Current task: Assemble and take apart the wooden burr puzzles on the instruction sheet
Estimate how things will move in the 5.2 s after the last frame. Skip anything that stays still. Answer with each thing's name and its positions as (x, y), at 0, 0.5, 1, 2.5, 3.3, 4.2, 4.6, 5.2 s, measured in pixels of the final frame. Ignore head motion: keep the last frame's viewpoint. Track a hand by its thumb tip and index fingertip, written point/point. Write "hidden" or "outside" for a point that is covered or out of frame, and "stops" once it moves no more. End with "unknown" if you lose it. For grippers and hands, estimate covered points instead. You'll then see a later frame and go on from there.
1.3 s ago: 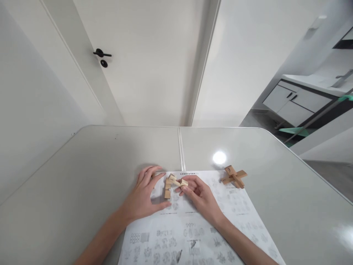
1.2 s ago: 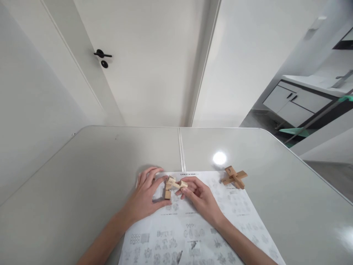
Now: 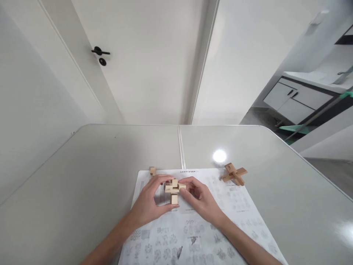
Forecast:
small light wooden notched block: (153, 172) (153, 172) (153, 172) (153, 172) (153, 172) (161, 183) (165, 190) (175, 202)
small light wooden notched block: (174, 194) (176, 194) (177, 196) (173, 190) (170, 185) stops
small pale wooden bar with wide notch: (175, 188) (176, 187) (176, 189) (177, 200) (182, 185) (180, 185) (179, 191) (180, 194)
left hand: (175, 202)/(174, 180) (177, 205)/(175, 181) (176, 205)/(175, 182) (173, 199)/(173, 187) (159, 189)/(155, 167) (168, 190)/(165, 170) (172, 198)/(171, 175) (177, 206)/(180, 185)
right hand: (182, 187)/(179, 185) (182, 187)/(179, 186) (182, 187)/(175, 187) (181, 195)/(184, 204) (187, 182)/(189, 192) (185, 182)/(188, 193) (182, 188)/(186, 197) (178, 193)/(185, 202)

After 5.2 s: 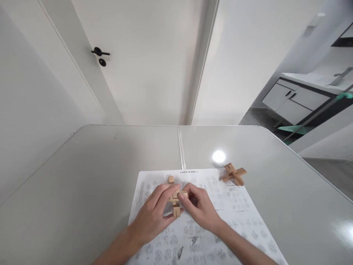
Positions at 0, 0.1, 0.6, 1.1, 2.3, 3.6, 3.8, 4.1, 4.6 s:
small light wooden notched block: (176, 204) (176, 205) (178, 203) (177, 198) (178, 197) (168, 182) (168, 183) (168, 184) (166, 181)
small light wooden notched block: (171, 180) (171, 180) (171, 180) hidden hidden (180, 175) (180, 177) (184, 178) (181, 178)
small pale wooden bar with wide notch: (180, 196) (180, 197) (176, 196) (174, 192) (176, 189) (166, 178) (167, 178) (167, 179) (164, 176)
left hand: (178, 207)/(181, 187) (179, 208)/(181, 189) (182, 214)/(181, 185) (181, 209)/(178, 183) (183, 208)/(179, 181) (165, 179)/(167, 172) (165, 179)/(167, 172) (166, 179)/(167, 173) (163, 178)/(165, 171)
right hand: (179, 195)/(186, 204) (179, 195)/(183, 203) (181, 190)/(184, 200) (183, 187)/(178, 191) (183, 188)/(181, 187) (180, 190)/(181, 185) (180, 191)/(182, 185) (184, 181)/(185, 192) (182, 187)/(175, 180)

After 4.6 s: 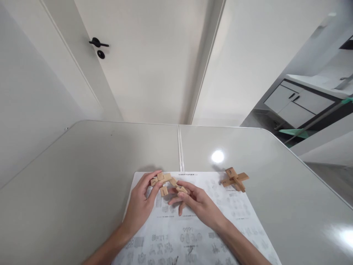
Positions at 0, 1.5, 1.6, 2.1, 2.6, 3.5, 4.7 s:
small light wooden notched block: (163, 186) (173, 205) (174, 206) (173, 207) (173, 200) (196, 170) (216, 169)
small light wooden notched block: (179, 188) (179, 197) (179, 197) (177, 200) (172, 193) (199, 169) (218, 170)
small pale wooden bar with wide notch: (161, 179) (170, 195) (171, 196) (171, 198) (167, 193) (197, 173) (215, 165)
left hand: (160, 181)/(162, 173) (173, 215)/(175, 182) (175, 215)/(177, 183) (179, 216)/(180, 189) (177, 211)/(172, 179) (171, 204)/(172, 178) (171, 201)/(173, 184)
right hand: (180, 192)/(172, 183) (179, 202)/(180, 201) (180, 201)/(180, 201) (178, 205)/(176, 202) (182, 195)/(177, 192) (201, 171)/(201, 186) (207, 172)/(202, 179)

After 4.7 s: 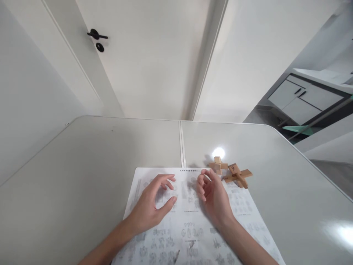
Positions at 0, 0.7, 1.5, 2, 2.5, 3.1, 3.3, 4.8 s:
left hand: (172, 197)/(175, 180) (173, 192)/(178, 194) stops
right hand: (209, 168)/(204, 176) (187, 181)/(186, 193) (183, 184)/(183, 197) (181, 186)/(181, 199) (181, 188)/(181, 200) (180, 188)/(181, 200) (180, 188)/(181, 200) (197, 176)/(199, 192)

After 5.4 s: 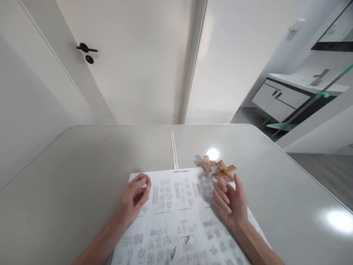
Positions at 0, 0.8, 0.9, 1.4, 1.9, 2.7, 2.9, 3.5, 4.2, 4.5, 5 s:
flat brown wooden slat with side notch: (225, 172) (225, 172) (225, 172) (225, 172) (220, 175) (160, 199) (160, 196) (164, 203) (162, 201) (165, 199) (166, 189)
flat brown wooden slat with center slot: (225, 172) (225, 172) (225, 172) (225, 172) (222, 179) (159, 199) (159, 196) (166, 201) (166, 200) (168, 197) (168, 188)
flat brown wooden locking slat: (224, 170) (224, 170) (224, 170) (224, 170) (219, 176) (158, 193) (158, 194) (167, 204) (169, 206) (171, 201) (168, 204)
left hand: (146, 179)/(148, 186) (127, 175)/(128, 178) (126, 175)/(126, 178) (124, 175)/(125, 179) (135, 177)/(136, 184) (159, 229)/(165, 182) (169, 218)/(160, 177) (175, 225)/(166, 180) (174, 223)/(166, 178) (174, 224)/(167, 184) (170, 208)/(168, 198)
right hand: (232, 173)/(227, 193) (232, 171)/(225, 178) (231, 171)/(226, 178) (230, 175)/(231, 181) (210, 185)/(212, 208) (161, 210)/(165, 219) (170, 200)/(174, 200) (171, 191)/(182, 206) (170, 196)/(176, 213) (171, 191)/(177, 211) (172, 187)/(174, 203)

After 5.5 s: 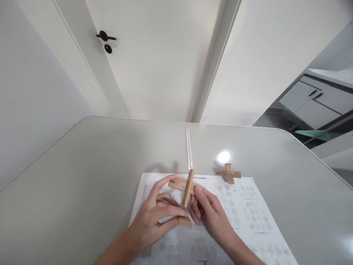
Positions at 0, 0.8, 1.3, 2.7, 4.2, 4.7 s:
flat brown wooden slat with side notch: (184, 185) (189, 183) (181, 194) (180, 200) (181, 200) (180, 197)
flat brown wooden slat with center slot: (188, 188) (194, 187) (184, 198) (186, 207) (194, 205) (202, 203)
flat brown wooden locking slat: (185, 222) (150, 184) hidden hidden hidden hidden
left hand: (180, 214)/(189, 218) (160, 178)/(159, 177) (163, 189)/(168, 176) (173, 200)/(175, 194) (175, 202)/(175, 197) (173, 200)/(172, 193)
right hand: (196, 187)/(195, 209) (201, 186)/(203, 208) (192, 204)/(186, 185) (192, 214)/(180, 193) (195, 202)/(186, 195) (201, 193)/(196, 195)

